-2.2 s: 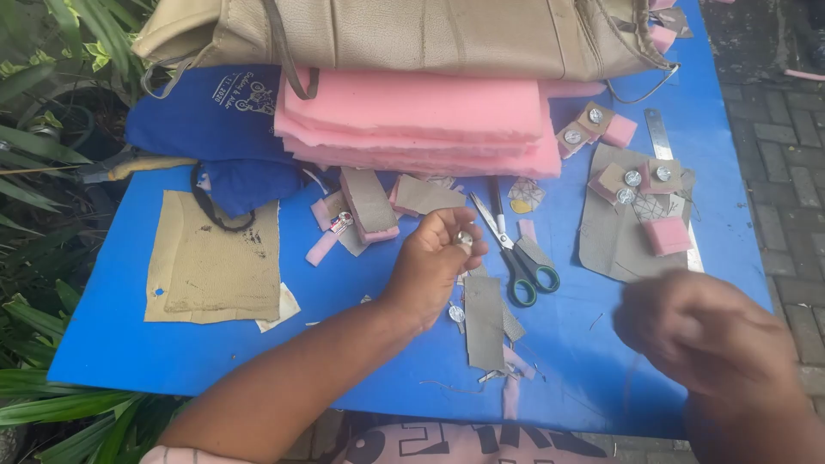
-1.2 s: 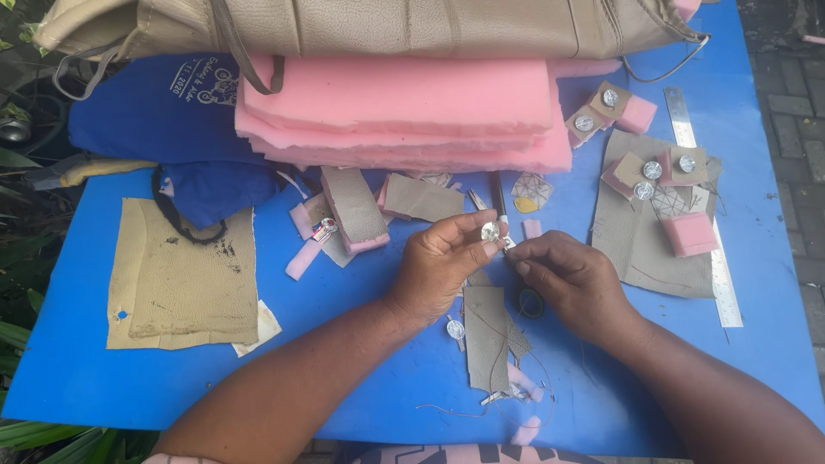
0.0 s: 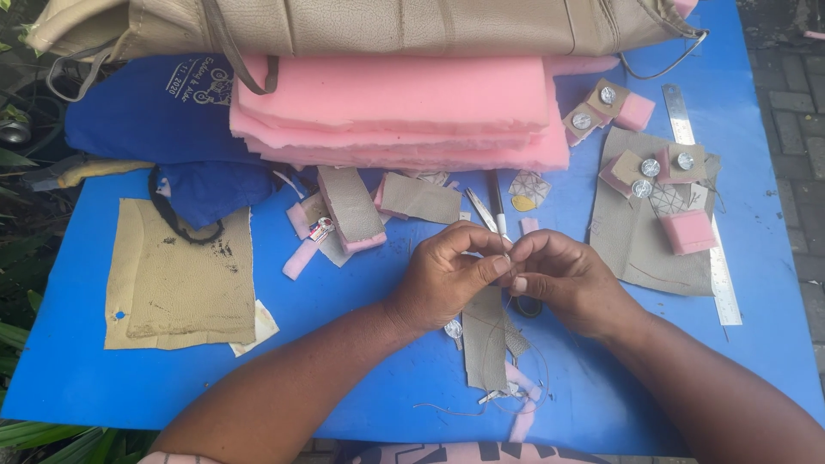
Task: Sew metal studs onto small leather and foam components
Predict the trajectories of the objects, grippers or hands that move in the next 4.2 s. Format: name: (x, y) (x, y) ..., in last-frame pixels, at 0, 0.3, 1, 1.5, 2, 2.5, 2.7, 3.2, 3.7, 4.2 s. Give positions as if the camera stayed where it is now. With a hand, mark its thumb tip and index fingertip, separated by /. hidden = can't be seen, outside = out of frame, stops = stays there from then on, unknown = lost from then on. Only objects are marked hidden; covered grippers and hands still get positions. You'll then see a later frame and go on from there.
small pink foam and leather block: hidden hidden hidden hidden (360, 212) (500, 262) (501, 265) (500, 260) (500, 254) (496, 269)
sewing needle with thread: (508, 255) (520, 285) (534, 255) (528, 262) (523, 261) (518, 260) (517, 263) (517, 269) hidden hidden
left hand: (504, 259)/(509, 247) (516, 272)/(518, 268) (330, 178)/(333, 186) (283, 163)/(289, 171) (328, 210)/(325, 234) (490, 258)/(490, 230) (498, 267)/(501, 250) (496, 270)/(501, 250) (512, 287)/(505, 242) (492, 289)/(490, 242)
right hand: (509, 277)/(508, 263) (518, 283)/(524, 265) (530, 252)/(515, 255) (523, 258)/(504, 261) (522, 280)/(516, 268) (510, 264)/(503, 251) (523, 269)/(525, 231) (518, 269)/(523, 261) (515, 271)/(523, 272) (521, 275)/(515, 264)

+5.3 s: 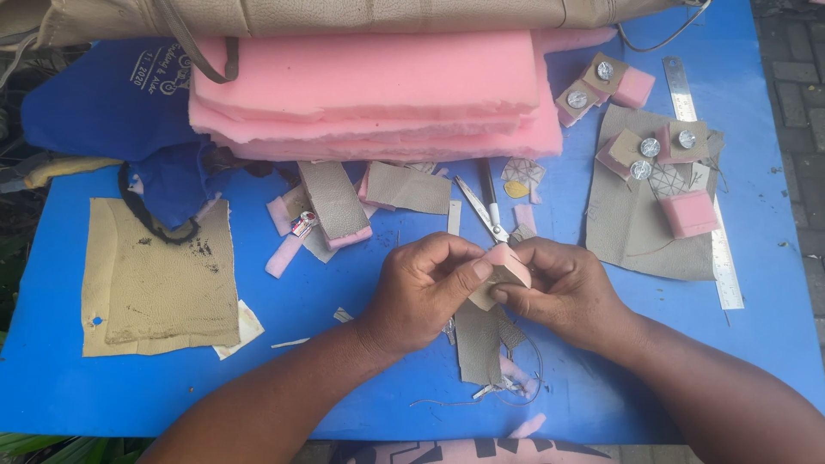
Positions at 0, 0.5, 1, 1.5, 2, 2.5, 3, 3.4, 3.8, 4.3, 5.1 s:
small pink foam and leather block: (500, 275) (488, 265) (405, 228) (399, 243) (407, 252) (416, 262) (425, 273) (432, 277) (438, 283) (446, 289) (447, 290)
sewing needle with thread: hidden hidden (488, 279) (496, 277) (505, 276) (501, 269) (497, 263) (473, 289) (508, 265) (512, 225) (476, 260)
shiny metal stud: (443, 324) (443, 324) (443, 324) (445, 323) (500, 294) (590, 264) hidden hidden hidden (493, 272) (496, 276)
shiny metal stud: hidden hidden hidden (495, 379) (482, 339) (468, 299) (454, 257) (450, 254) (473, 277) (463, 278) (460, 271)
left hand: (484, 269)/(485, 260) (488, 283)/(476, 271) (384, 219)/(406, 197) (386, 206)/(405, 197) (494, 384)/(508, 394) (491, 338)/(516, 337) (457, 259)/(468, 250) (458, 254)/(468, 245) (472, 279)/(481, 257) (464, 252)/(472, 240) (456, 238)/(457, 245)
right hand: (487, 283)/(487, 273) (494, 276)/(487, 266) (478, 293)/(484, 262) (451, 319)/(449, 307) (504, 299)/(512, 297) (600, 270)/(596, 262) (489, 282)/(493, 279) (480, 288)/(490, 286) (509, 268)/(508, 264) (520, 250)/(514, 235) (510, 284)/(480, 271)

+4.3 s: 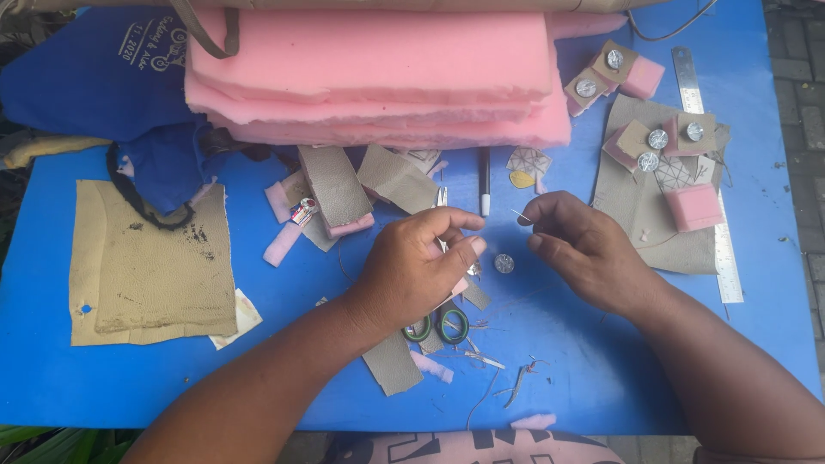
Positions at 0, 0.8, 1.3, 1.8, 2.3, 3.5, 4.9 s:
small pink foam and leather block: (455, 280) (457, 281) (459, 284) (463, 284) (469, 303) (458, 284) (466, 336)
sewing needle with thread: (521, 215) (485, 251) hidden hidden hidden hidden hidden
shiny metal stud: (472, 268) (470, 261) (474, 269) (471, 267) (468, 266) (479, 241) hidden
left hand: (475, 242)/(482, 230) (467, 227)/(468, 235) (471, 231)/(471, 238) (476, 233)/(476, 238) (496, 271)/(497, 249) (466, 251)/(478, 235) (501, 289)/(504, 300)
right hand: (528, 241)/(522, 225) (520, 275)/(489, 261) (505, 272)/(490, 275) (503, 270)/(485, 245) (505, 254)/(509, 251) (512, 258)/(500, 248) (542, 253)/(538, 250)

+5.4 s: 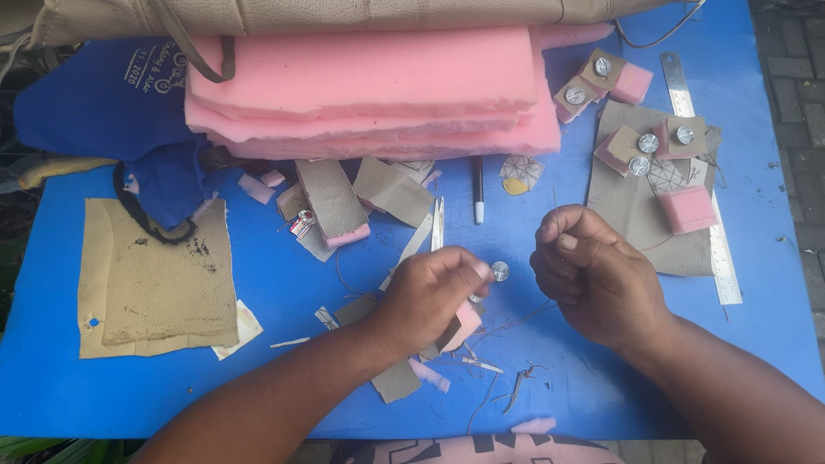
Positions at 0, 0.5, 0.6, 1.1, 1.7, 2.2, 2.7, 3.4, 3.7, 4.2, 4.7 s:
small pink foam and leather block: (459, 326) (474, 273) (484, 256) (472, 235) (465, 227) (465, 225) (469, 229) (512, 266) (494, 246) (489, 244) (485, 240)
sewing needle with thread: hidden hidden hidden hidden (480, 245) (481, 252) (484, 255) hidden hidden hidden (462, 203)
left hand: (486, 282)/(493, 295) (464, 267)/(470, 230) (481, 271)/(470, 225) (459, 255)/(462, 228) (460, 246)/(448, 212) (461, 244)/(444, 211) (463, 246)/(447, 215) (492, 280)/(504, 273) (478, 252)/(489, 254) (466, 241)/(479, 243) (461, 236)/(473, 236)
right hand: (564, 246)/(544, 236) (479, 299)/(477, 277) (486, 278)/(481, 262) (525, 254)/(507, 225) (509, 259)/(491, 257) (506, 266)/(488, 265) (504, 270)/(484, 274) (510, 278)/(491, 278) (499, 266)/(477, 276) (491, 283)/(484, 291) (492, 278)/(488, 276)

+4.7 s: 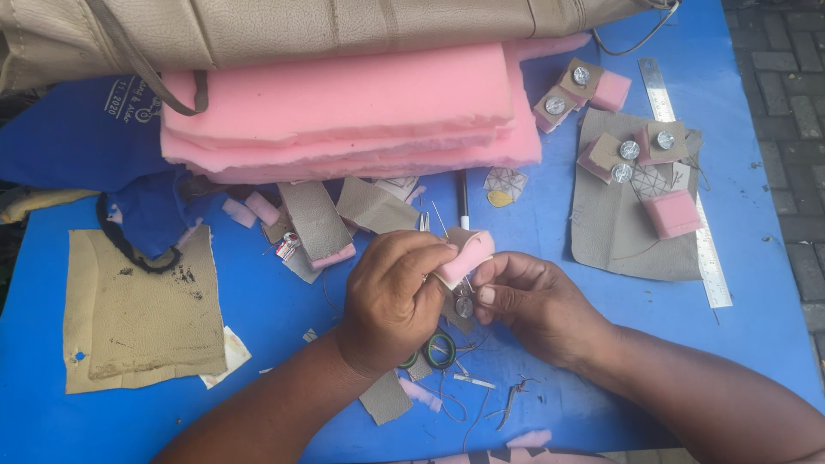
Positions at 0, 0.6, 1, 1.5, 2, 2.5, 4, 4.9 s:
small pink foam and leather block: (465, 256) (493, 292) (511, 333) (510, 335) (519, 355) (495, 331) (428, 256) (378, 219)
sewing needle with thread: (441, 220) (491, 255) (512, 265) (519, 244) (533, 248) (554, 199) (532, 210) (524, 211)
left hand: (441, 254)/(453, 253) (477, 291)/(478, 273) (490, 322)/(509, 325) (491, 310)/(502, 318) (491, 330)/(509, 349) (486, 332)/(507, 300) (423, 252)/(428, 230) (372, 213)/(378, 196)
right hand: (478, 291)/(475, 289) (506, 253)/(480, 254) (516, 246)/(508, 261) (510, 282)/(500, 279) (527, 284)/(516, 282) (545, 228)/(540, 223) (550, 219)/(522, 231) (544, 219)/(554, 234)

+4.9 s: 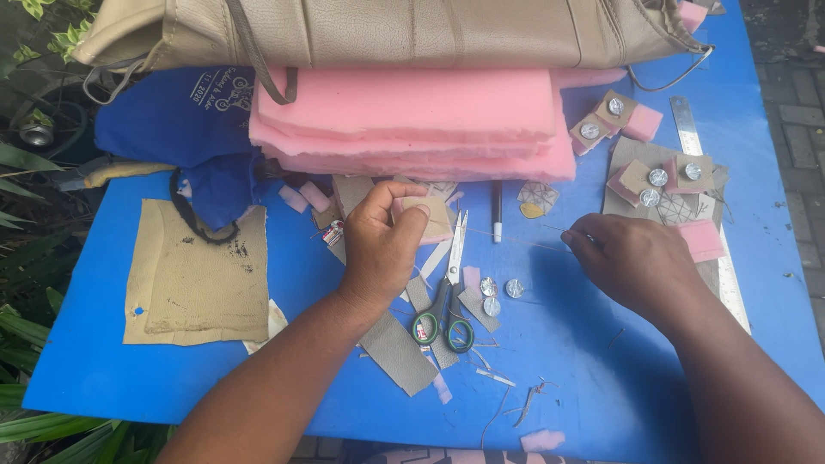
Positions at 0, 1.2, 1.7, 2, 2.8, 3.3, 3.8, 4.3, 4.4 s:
small pink foam and leather block: (423, 219) (491, 281) (482, 250) (481, 251) (484, 292) (487, 296) stops
sewing needle with thread: (554, 228) (505, 280) (523, 265) (521, 274) (536, 242) (528, 259) (517, 280) stops
shiny metal stud: (514, 289) (514, 289) (514, 289) (517, 293) (524, 273) (517, 292) (501, 267) (515, 282) (523, 295)
left hand: (418, 213)/(425, 199) (490, 288)/(494, 257) (474, 265)/(473, 250) (471, 264)/(470, 248) (502, 294)/(510, 251) (513, 304)/(518, 277) (497, 286)/(504, 250) (508, 297)/(517, 270) (515, 304)/(522, 277)
right hand: (573, 236)/(581, 252) (515, 286)/(512, 285) (533, 272)/(524, 264) (529, 278)/(525, 275) (535, 260)/(528, 268) (529, 304)/(538, 293) (552, 286)/(535, 282) (542, 294)/(530, 284) (545, 295)/(543, 290)

